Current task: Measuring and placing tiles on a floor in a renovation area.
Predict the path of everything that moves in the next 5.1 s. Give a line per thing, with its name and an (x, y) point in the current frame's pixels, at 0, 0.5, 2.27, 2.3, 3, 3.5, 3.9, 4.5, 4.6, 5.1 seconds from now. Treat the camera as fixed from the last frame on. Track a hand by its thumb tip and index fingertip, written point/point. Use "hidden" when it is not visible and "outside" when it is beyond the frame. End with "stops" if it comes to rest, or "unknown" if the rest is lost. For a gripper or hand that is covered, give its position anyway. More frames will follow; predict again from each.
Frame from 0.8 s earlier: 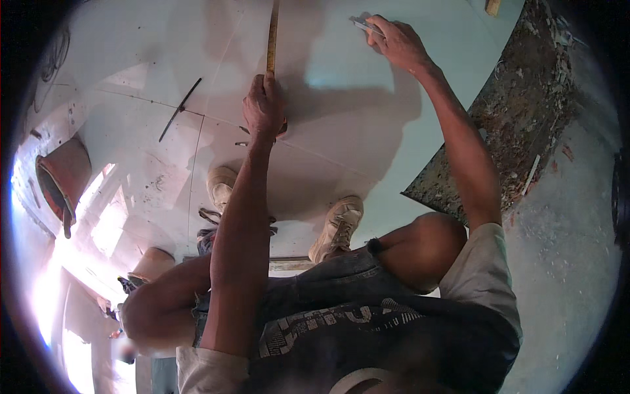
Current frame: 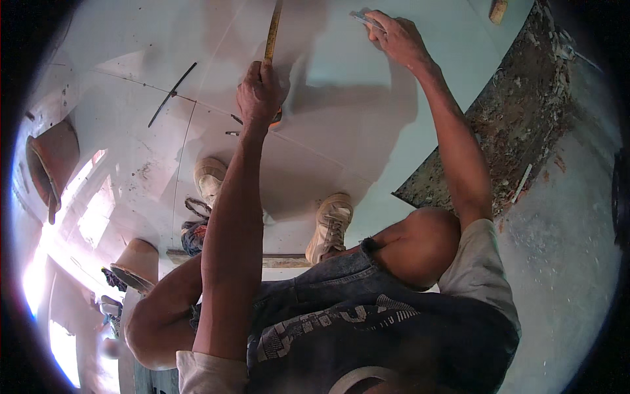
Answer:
orange and black tape measure with yellow blade: (273, 111) (273, 110) (407, 176) (407, 175) (386, 224) (390, 245) stops
gray marking pen: (367, 22) (363, 21) (425, 185) (425, 184) hidden hidden hidden hidden hidden hidden
left hand: (268, 60)/(271, 74) (268, 61)/(271, 74) (424, 142)/(423, 152) (426, 145)/(424, 154) (416, 150)/(413, 143) outside outside (238, 3)/outside (239, 3)/outside outside
right hand: (374, 26)/(368, 16) (372, 30)/(364, 14) (417, 177)/(428, 165) (415, 178)/(428, 165) (387, 220)/(388, 213) (394, 239)/(389, 242) (390, 237)/(394, 237) stops

